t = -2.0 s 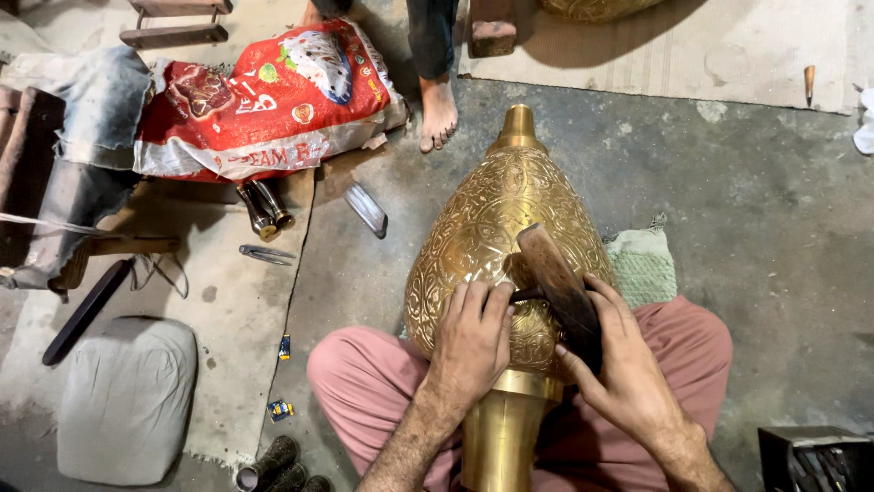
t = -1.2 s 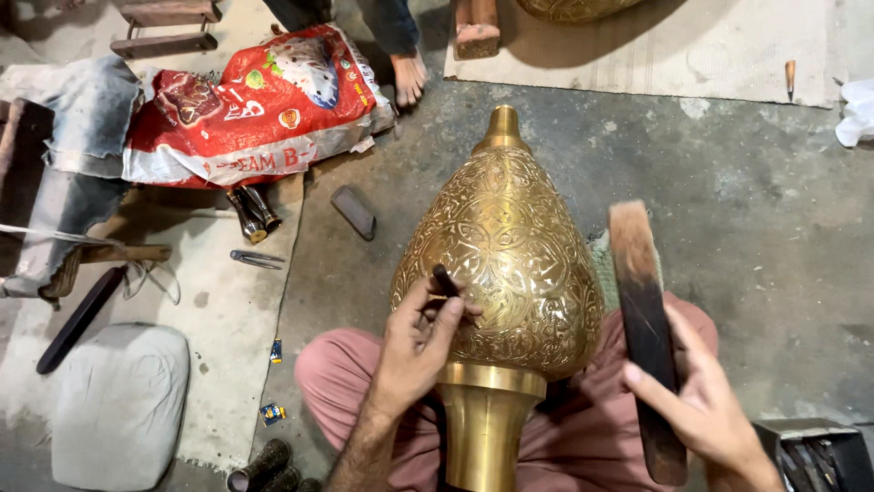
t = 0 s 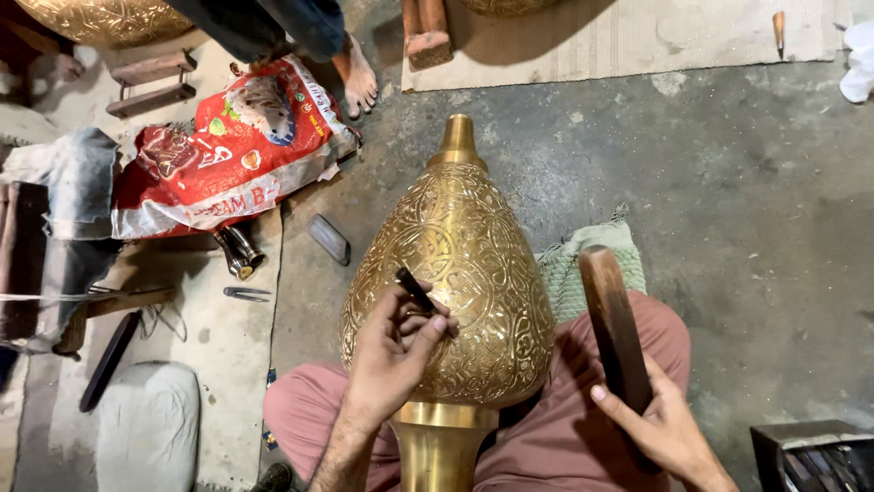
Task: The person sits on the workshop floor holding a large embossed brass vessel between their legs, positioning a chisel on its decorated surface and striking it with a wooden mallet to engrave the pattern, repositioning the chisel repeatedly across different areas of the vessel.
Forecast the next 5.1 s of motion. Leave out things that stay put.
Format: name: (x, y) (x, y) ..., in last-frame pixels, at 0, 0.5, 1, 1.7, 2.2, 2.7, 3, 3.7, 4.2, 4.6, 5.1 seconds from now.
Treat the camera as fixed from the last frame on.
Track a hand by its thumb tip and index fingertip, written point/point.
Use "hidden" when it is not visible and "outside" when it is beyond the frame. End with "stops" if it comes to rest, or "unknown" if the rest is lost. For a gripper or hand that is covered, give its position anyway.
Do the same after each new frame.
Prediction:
small dark metal chisel: (422, 298) (397, 290) (453, 251) (495, 260) (507, 268) (509, 272) (518, 282) (529, 309) (531, 304) (527, 296) (529, 315)
flat wooden mallet stick: (617, 342) (622, 333) (609, 307) (574, 296) (619, 255) (623, 254) (594, 287) (620, 338) (651, 358) (659, 330) (672, 345)
left hand: (438, 322)/(433, 296) (418, 310)/(403, 281) (458, 283)/(457, 250) (484, 287)/(504, 257) (491, 295)/(513, 268) (488, 297)/(513, 270) (492, 305)/(524, 283) (493, 321)/(531, 312) (496, 317)/(537, 313) (492, 313)/(538, 298) (489, 323)/(535, 317)
right hand: (597, 395)/(604, 354) (602, 383)/(607, 352) (591, 350)/(599, 317) (609, 335)/(606, 310) (587, 290)/(593, 272) (590, 294)/(593, 270) (593, 324)/(598, 288) (610, 361)/(625, 320) (620, 366)/(641, 343) (613, 352)/(630, 331) (615, 352)/(630, 344)

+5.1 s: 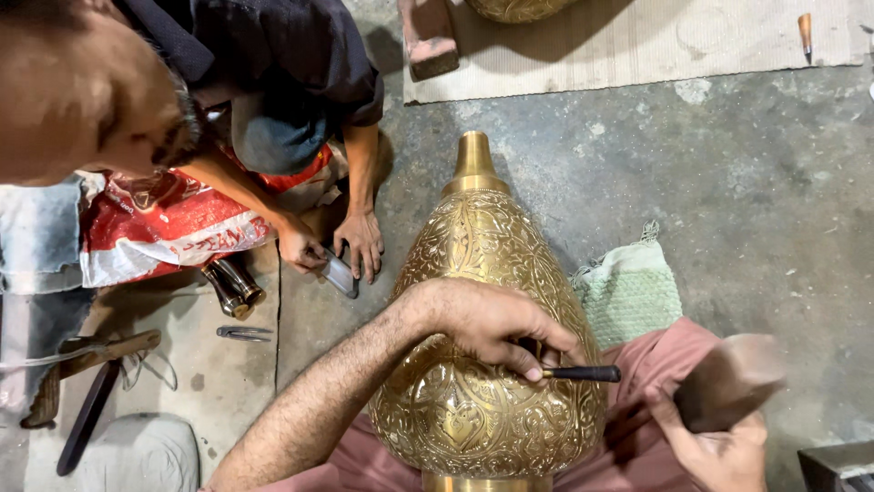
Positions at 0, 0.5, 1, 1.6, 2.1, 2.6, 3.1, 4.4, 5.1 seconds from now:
small dark metal chisel: (578, 373) (576, 376) (564, 337) (570, 349) (574, 357) (575, 363) stops
flat wooden mallet stick: (724, 387) (660, 391) (632, 356) (665, 346) (698, 357) (706, 364) (657, 371) (687, 381) (653, 374)
left hand: (534, 385)/(583, 373) (537, 389)/(581, 380) (537, 370)/(565, 338) (538, 375)/(571, 347) (537, 378)/(576, 353) (535, 380)/(572, 362) stops
right hand: (659, 393)/(676, 384) (651, 413)/(675, 366) (638, 387)/(645, 354) (635, 384)/(640, 361) (642, 383)/(662, 356) (644, 386)/(658, 371) (646, 401)/(655, 362) (649, 393)/(664, 379) (647, 402)/(661, 356)

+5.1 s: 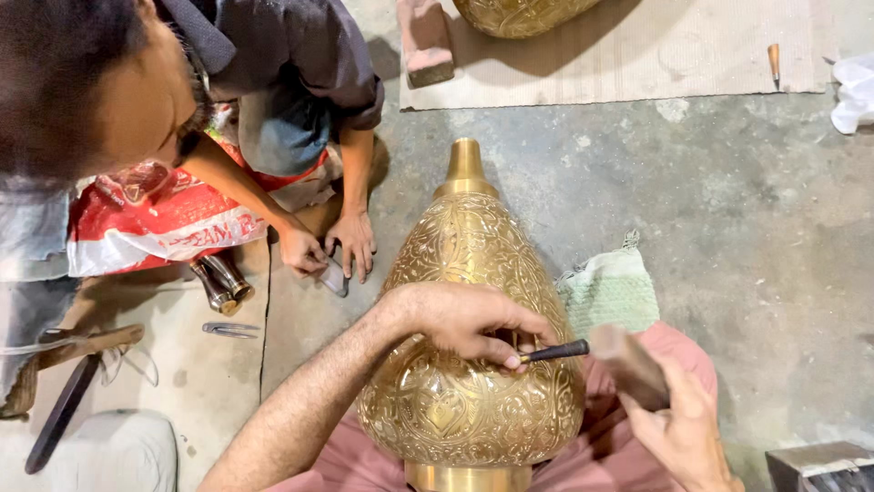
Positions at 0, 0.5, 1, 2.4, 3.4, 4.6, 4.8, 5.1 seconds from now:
small dark metal chisel: (552, 353) (553, 349) (554, 348) (522, 321) (492, 298) (492, 306) stops
flat wooden mallet stick: (631, 368) (628, 357) (635, 356) (648, 263) (628, 297) (578, 266) (590, 218) (560, 248)
left hand: (520, 372)/(557, 354) (519, 371)/(556, 346) (525, 369)/(559, 352) (514, 356)/(527, 315) (496, 335)/(497, 304) stops
right hand: (625, 394)/(638, 351) (624, 388)/(640, 354) (619, 395)/(631, 357) (625, 318)/(627, 281) (617, 361)/(622, 315) (605, 308)/(610, 274) (589, 284)/(599, 237) (579, 301)/(579, 255)

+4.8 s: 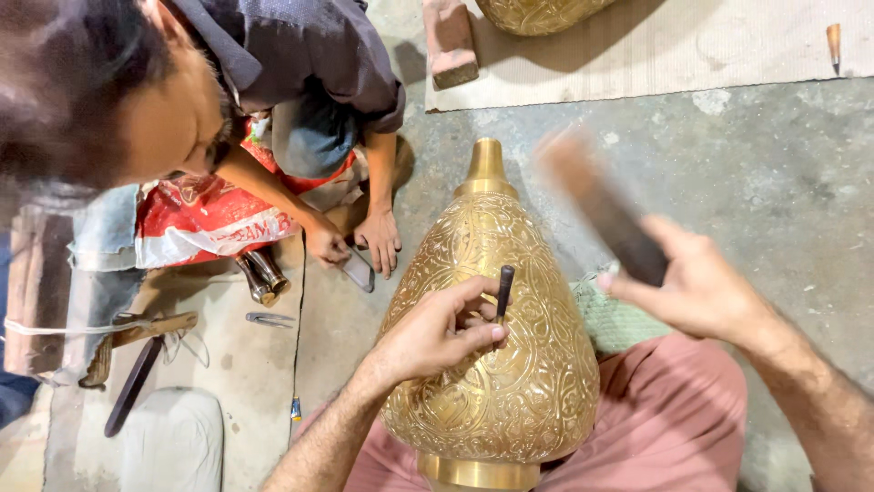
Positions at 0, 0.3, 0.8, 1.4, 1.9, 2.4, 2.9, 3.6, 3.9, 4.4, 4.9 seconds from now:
small dark metal chisel: (503, 299) (504, 299) (503, 298) (495, 284) (500, 282) (500, 282) (501, 282) (522, 281) (552, 319) (557, 353) (557, 352)
flat wooden mallet stick: (605, 212) (572, 243) (575, 252) (575, 260) (587, 197) (570, 227) (566, 245) (635, 292) (625, 389) (688, 401) (693, 399)
left hand: (501, 333)/(509, 296) (501, 332)/(511, 295) (501, 331)/(513, 293) (498, 315)/(502, 287) (502, 316)/(509, 291) (500, 316)/(509, 282) (498, 314)/(511, 283) (512, 316)/(533, 284) (519, 338)/(559, 330) (522, 356)/(568, 365) (518, 358)/(563, 362)
right hand: (602, 280)/(615, 232) (590, 297)/(592, 250) (599, 298)/(606, 261) (606, 303)/(615, 270) (583, 262)/(598, 199) (587, 279)/(579, 224) (607, 292)/(615, 264) (607, 336)/(628, 290) (614, 439)/(634, 392) (630, 429)/(702, 386) (639, 444)/(700, 390)

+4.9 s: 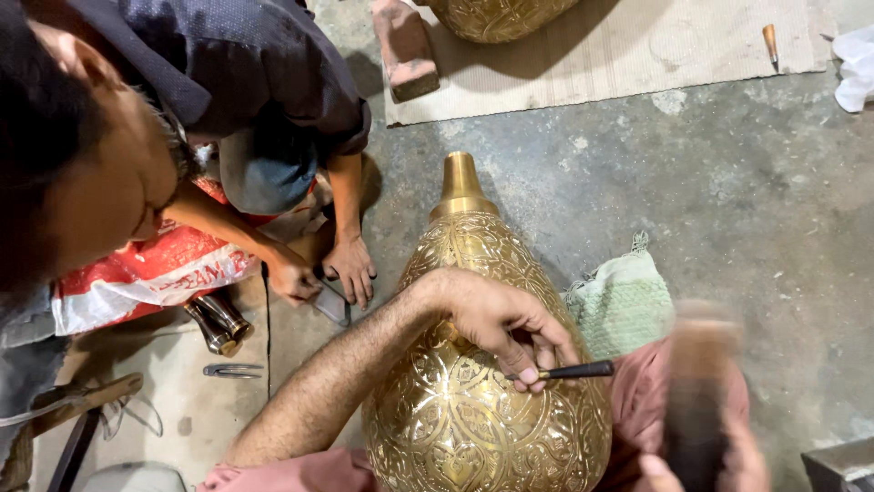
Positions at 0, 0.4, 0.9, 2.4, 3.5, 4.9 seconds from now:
small dark metal chisel: (568, 372) (562, 366) (559, 359) (556, 359) (560, 376) (550, 364)
flat wooden mallet stick: (698, 398) (653, 381) (648, 371) (646, 390) (632, 397) (705, 376)
left hand: (530, 383)/(575, 381) (525, 375)/(564, 367) (529, 378)/(567, 364) (521, 374)/(560, 361) (520, 386)/(561, 383) (512, 378)/(550, 362)
right hand: (652, 451)/(703, 387) (646, 447)/(680, 382) (639, 435)/(669, 366) (628, 427)/(669, 365) (626, 421)/(675, 362) (630, 417)/(685, 356)

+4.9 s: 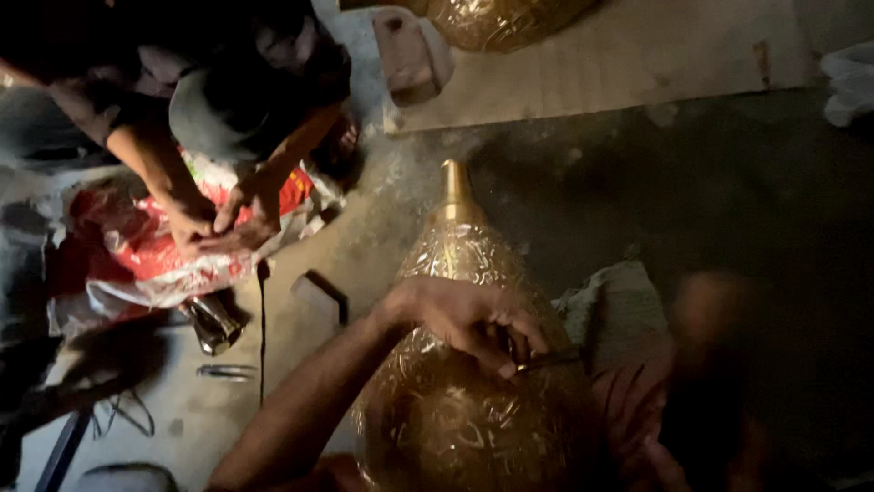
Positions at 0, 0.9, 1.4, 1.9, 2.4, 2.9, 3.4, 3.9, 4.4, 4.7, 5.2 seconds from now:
small dark metal chisel: (548, 361) (526, 318) (523, 318) (524, 317) (503, 278) (423, 445) outside outside outside outside hidden
flat wooden mallet stick: (703, 376) (620, 319) (606, 306) (611, 301) (623, 305) (631, 416) (649, 415) (631, 478) (619, 459) hidden hidden
left hand: (509, 373)/(548, 359) (511, 349)/(533, 321) (509, 348)/(526, 324) (511, 345)/(529, 320) (495, 310)/(505, 279) (450, 477)/(438, 442) outside outside outside outside outside
right hand: (627, 416)/(684, 356) (640, 378)/(644, 298) (638, 360)/(629, 285) (635, 361)/(633, 285) (640, 362)/(650, 292) (612, 463)/(646, 408) (627, 448)/(657, 416) outside/(641, 437) outside/(640, 437) outside outside

